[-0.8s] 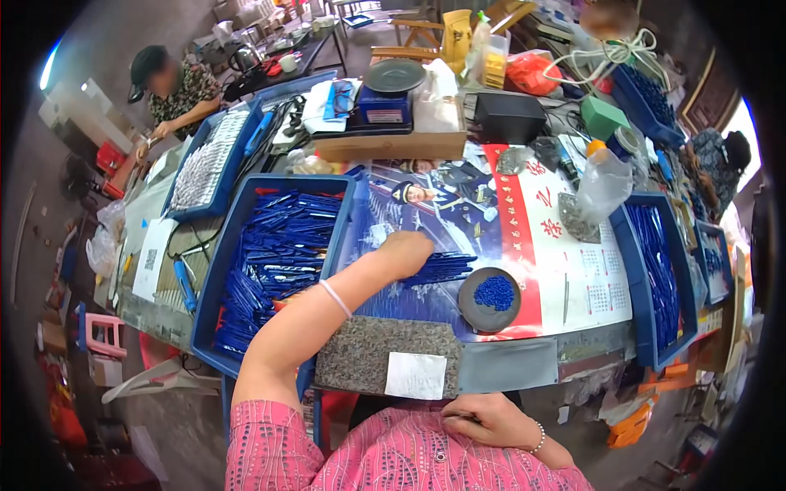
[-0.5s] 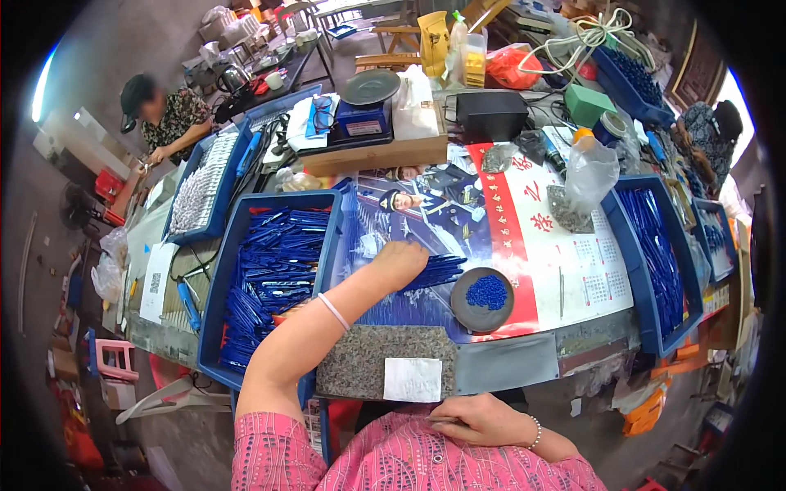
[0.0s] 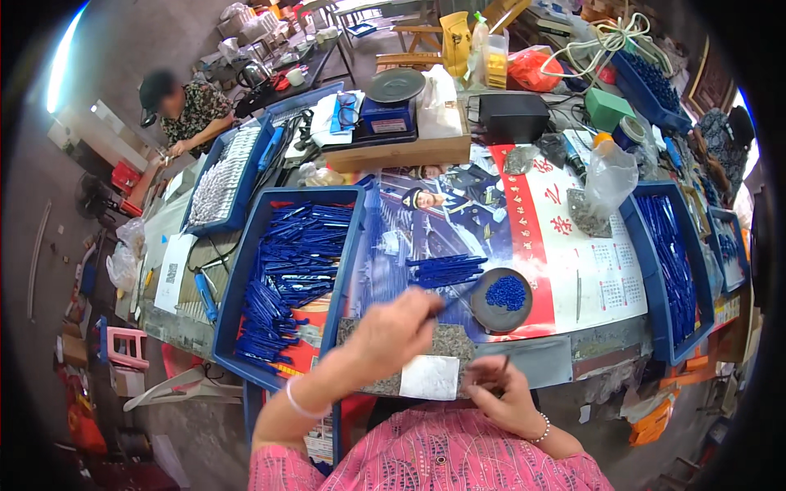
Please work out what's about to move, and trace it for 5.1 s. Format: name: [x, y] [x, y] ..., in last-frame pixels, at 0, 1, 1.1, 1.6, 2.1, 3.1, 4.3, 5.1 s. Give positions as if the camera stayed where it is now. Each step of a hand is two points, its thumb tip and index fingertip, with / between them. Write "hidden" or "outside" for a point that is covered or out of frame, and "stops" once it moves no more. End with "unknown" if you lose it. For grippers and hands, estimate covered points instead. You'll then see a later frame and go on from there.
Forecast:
blue slotted plastic stick: [447, 306] [476, 389] [475, 389] [462, 379] [404, 357] [420, 363] [435, 358] [438, 357]
thin metal hand tool with dark handle: [501, 374] [516, 376] [516, 377] [492, 369] [541, 295] [495, 299] [480, 358] [460, 380]
left hand: [430, 324]/[435, 304] outside outside [435, 405]/[440, 394] [405, 392]/[414, 384] [414, 396]/[421, 387] [427, 393]/[439, 387] [430, 395]/[435, 378]
right hand: [469, 390]/[471, 366] [484, 385]/[485, 378] [484, 384]/[485, 377] [463, 377]/[460, 372] [529, 306]/[531, 299] [506, 307]/[508, 303] [478, 366]/[474, 364] [438, 389]/[442, 377]

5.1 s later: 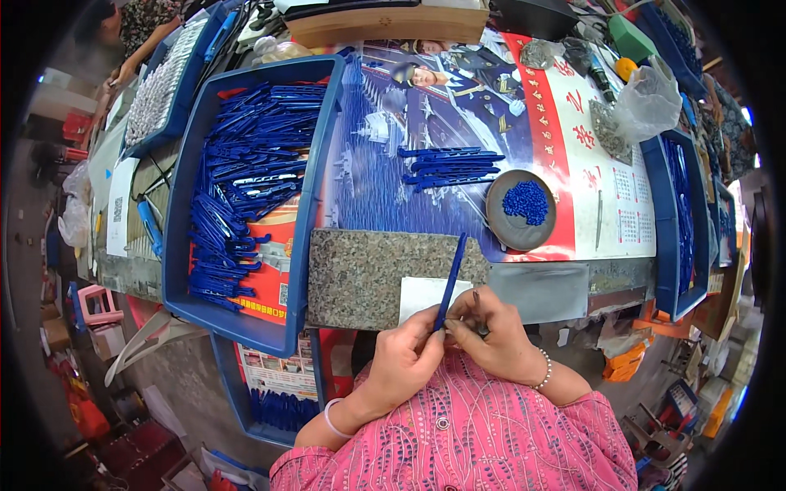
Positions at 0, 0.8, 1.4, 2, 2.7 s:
blue slotted plastic stick: [451, 281] [462, 301] [470, 314] [439, 301] [447, 297]
thin metal hand tool with dark handle: [479, 314] [481, 306] [493, 319] [488, 316] [496, 404]
left hand: [440, 333]/[445, 308] [443, 349]/[445, 320] [453, 356]/[456, 351] [433, 349]/[447, 346] [437, 338]/[449, 344]
right hand: [451, 325]/[457, 310] [454, 339]/[461, 325] [458, 332]/[460, 319] [489, 307]/[473, 307] [438, 347]/[433, 337]

